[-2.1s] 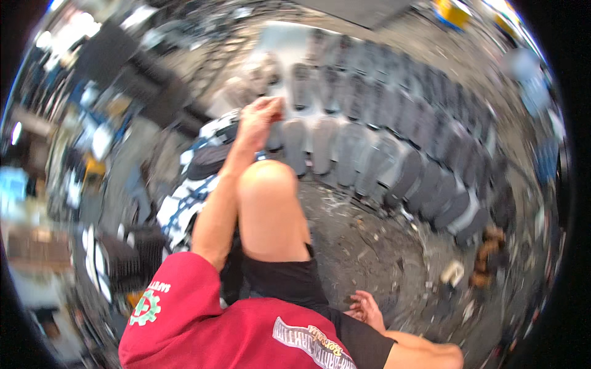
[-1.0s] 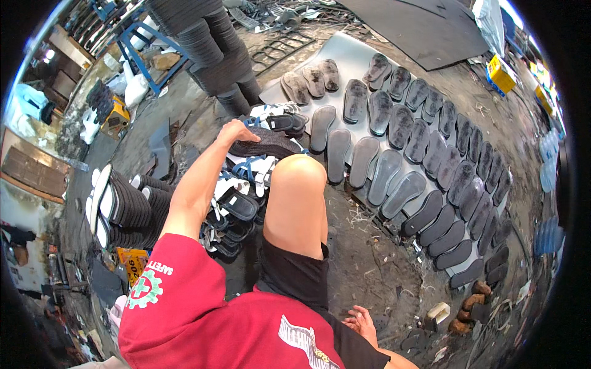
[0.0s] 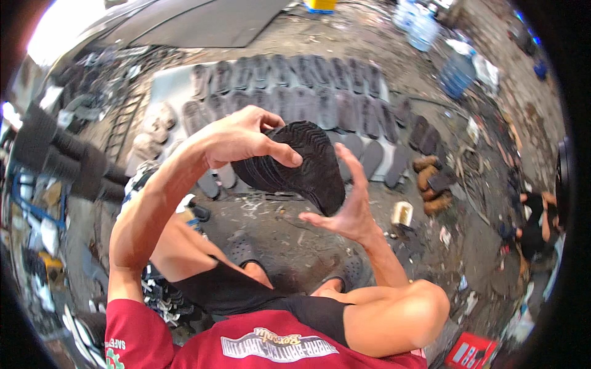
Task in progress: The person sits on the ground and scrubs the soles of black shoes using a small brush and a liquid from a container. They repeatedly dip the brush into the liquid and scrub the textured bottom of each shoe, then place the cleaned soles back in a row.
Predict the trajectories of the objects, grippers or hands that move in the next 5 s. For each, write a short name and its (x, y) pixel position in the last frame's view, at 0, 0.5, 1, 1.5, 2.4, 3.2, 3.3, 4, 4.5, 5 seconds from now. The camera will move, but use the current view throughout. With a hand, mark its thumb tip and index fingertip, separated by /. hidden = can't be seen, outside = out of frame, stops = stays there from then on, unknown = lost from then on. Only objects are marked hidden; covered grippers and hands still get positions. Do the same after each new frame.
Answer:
stack of black soles: (300, 166) (342, 217) (330, 232) (322, 233) (333, 228) (326, 239) (330, 237) (332, 241) (320, 225) (323, 224)
left hand: (294, 157)/(286, 147) (348, 223)/(339, 200) (318, 223)/(323, 225) (317, 226)/(315, 217) (319, 223)/(312, 221) (310, 247)/(319, 232) (312, 246)/(320, 227) (306, 248)/(316, 230) (318, 231)/(313, 227) (311, 232)/(302, 220)
right hand: (309, 214)/(345, 154) (334, 233)/(356, 207) (344, 242)/(337, 231) (346, 243)/(355, 235) (344, 235)/(345, 230) (336, 249)/(340, 229) (339, 249)/(341, 227) (341, 249)/(343, 231) (385, 233)/(389, 226) (397, 233)/(395, 231)

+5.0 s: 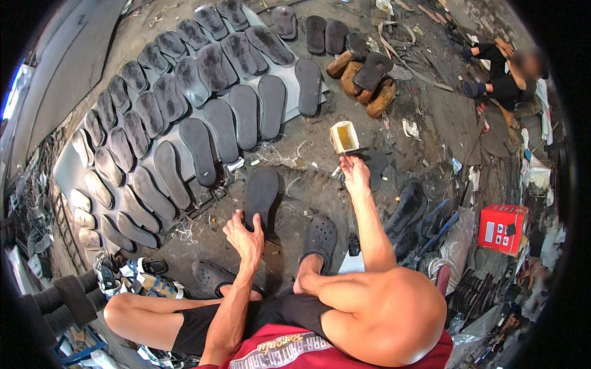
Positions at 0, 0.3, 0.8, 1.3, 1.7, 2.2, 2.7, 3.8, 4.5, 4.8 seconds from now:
stack of black soles: (262, 200) (261, 200) (262, 203) (260, 190) (260, 190) (260, 190) (260, 190) (261, 214) (265, 203) (264, 198)
black shoe sole: (262, 196) (261, 197) (261, 200) (260, 189) (260, 189) (260, 189) (260, 189) (262, 211) (265, 201) (264, 195)
small flat dark brush: (353, 155) (354, 151) (354, 135) (348, 134) (336, 138) (353, 165) (406, 116) (254, 185) (270, 190) (266, 167)
left hand: (256, 216)/(240, 210) (257, 218)/(240, 206) (271, 233)/(239, 215) (306, 198)/(290, 165) (334, 158)/(331, 122) (334, 160)/(333, 125) (315, 169)/(301, 135) (273, 237)/(249, 222) (276, 234)/(250, 220) (274, 228)/(248, 212)
right hand: (352, 154)/(348, 153) (358, 154)/(356, 156) (355, 135)/(361, 126) (347, 135)/(350, 129) (339, 138)/(343, 132) (360, 158)/(365, 165) (421, 111)/(409, 94) (263, 195)/(253, 194) (279, 198)/(274, 187) (273, 171)/(269, 160)

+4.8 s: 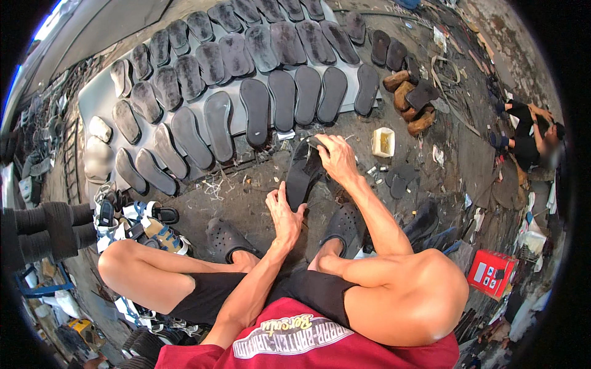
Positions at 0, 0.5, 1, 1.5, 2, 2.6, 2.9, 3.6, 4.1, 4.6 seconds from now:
black shoe sole: (303, 172) (300, 176) (299, 173) (305, 172) (311, 172) (360, 84) (365, 89) stops
black shoe sole: hidden hidden hidden hidden hidden (307, 179) (310, 165) (300, 178) stops
small flat dark brush: (315, 145) (311, 167) (300, 173) (363, 159) (390, 156) (397, 153) (408, 142) (322, 159) (310, 155) (310, 158)
left hand: (301, 206)/(282, 183) (291, 209)/(276, 188) (278, 208)/(263, 188) (302, 203)/(280, 181) (303, 166)/(298, 164) (357, 106)/(340, 90) (315, 168)/(301, 151) (299, 215)/(279, 194) stops
right hand: (320, 151)/(319, 140) (310, 173)/(310, 161) (304, 178)/(300, 169) (366, 159)/(365, 149) (399, 156)/(398, 148) (408, 151)/(406, 147) (414, 143)/(413, 134) (323, 160)/(330, 150) (319, 162)/(306, 154) (316, 165)/(311, 154)

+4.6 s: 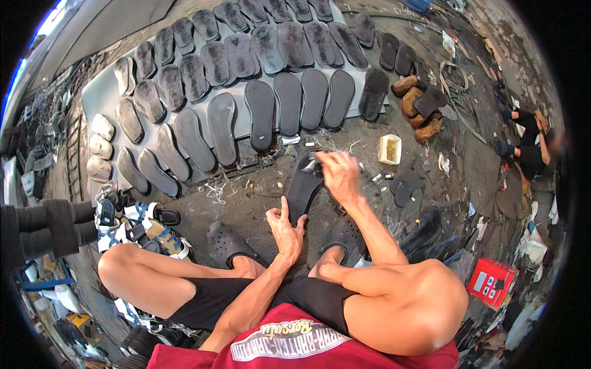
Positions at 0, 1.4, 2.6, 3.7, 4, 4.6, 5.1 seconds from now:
stack of black soles: (304, 188) (305, 172) (305, 172) (305, 172) (305, 172) (303, 183) (305, 181)
black shoe sole: (304, 186) (308, 176) (324, 76) (339, 98) stops
small flat dark brush: (315, 164) hidden (401, 165) (405, 161) (413, 172) (319, 166) (322, 151)
left hand: (304, 218)/(283, 197) (281, 215)/(267, 197) (332, 97)/(309, 91) (373, 169)/(381, 136) (370, 165)/(379, 127) (303, 215)/(283, 193) (306, 209)/(286, 196)
right hand: (321, 171)/(316, 161) (304, 190)/(300, 181) (408, 164)/(404, 160) (407, 161)/(404, 163) (423, 167)/(418, 163) (321, 164)/(325, 163) (323, 151)/(331, 141)

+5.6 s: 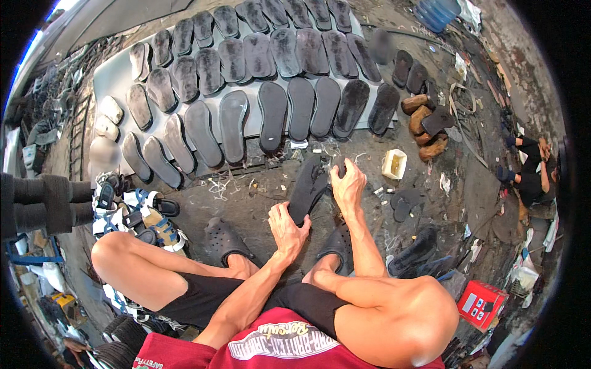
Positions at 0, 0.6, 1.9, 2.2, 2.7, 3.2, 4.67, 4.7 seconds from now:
black shoe sole: (308, 185) (306, 190) (315, 183) (305, 188) (316, 181) (315, 179) (324, 106) (324, 106)
small flat dark brush: (336, 167) (311, 172) (306, 217) (321, 209) (347, 195) (373, 179) (327, 177) (328, 177)
left hand: (306, 216)/(287, 201) (305, 218)/(288, 203) (289, 219)/(290, 197) (302, 216)/(290, 195) (272, 210)/(264, 194) (308, 210)/(287, 185) (303, 223)/(287, 201) (303, 223)/(287, 201)
right hand: (336, 166)/(344, 160) (320, 174)/(308, 168) (314, 219)/(310, 208) (312, 179)/(306, 171) (302, 212)/(297, 202) (377, 179)/(378, 170) (328, 175)/(335, 170) (330, 174)/(338, 168)

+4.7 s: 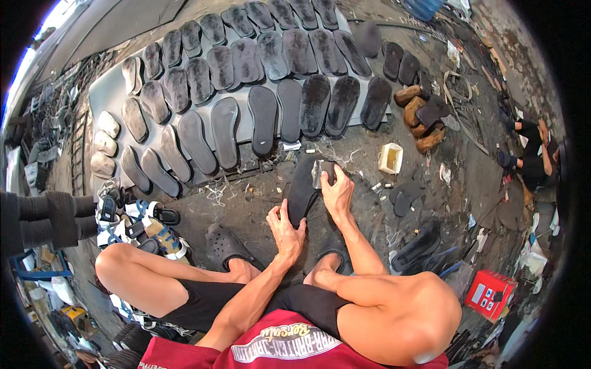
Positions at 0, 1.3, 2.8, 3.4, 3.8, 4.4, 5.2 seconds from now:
stack of black soles: (304, 190) (307, 181) (309, 178) (307, 187) (307, 187) (304, 185) (307, 182)
black shoe sole: (304, 188) (307, 179) (308, 177) (309, 139) (285, 104) stops
small flat dark brush: (323, 173) (316, 169) (341, 181) (366, 177) (354, 174) (327, 165) (320, 156)
left hand: (302, 221)/(284, 200) (307, 210)/(288, 188) (298, 200)/(280, 184) (283, 164)/(283, 165) (293, 133)/(265, 119) (301, 219)/(284, 196) (305, 212)/(285, 190)
right hand: (324, 170)/(332, 164) (321, 178)/(320, 166) (342, 183)/(342, 176) (371, 175)/(370, 169) (360, 172)/(360, 167) (329, 164)/(334, 155) (324, 160)/(323, 150)

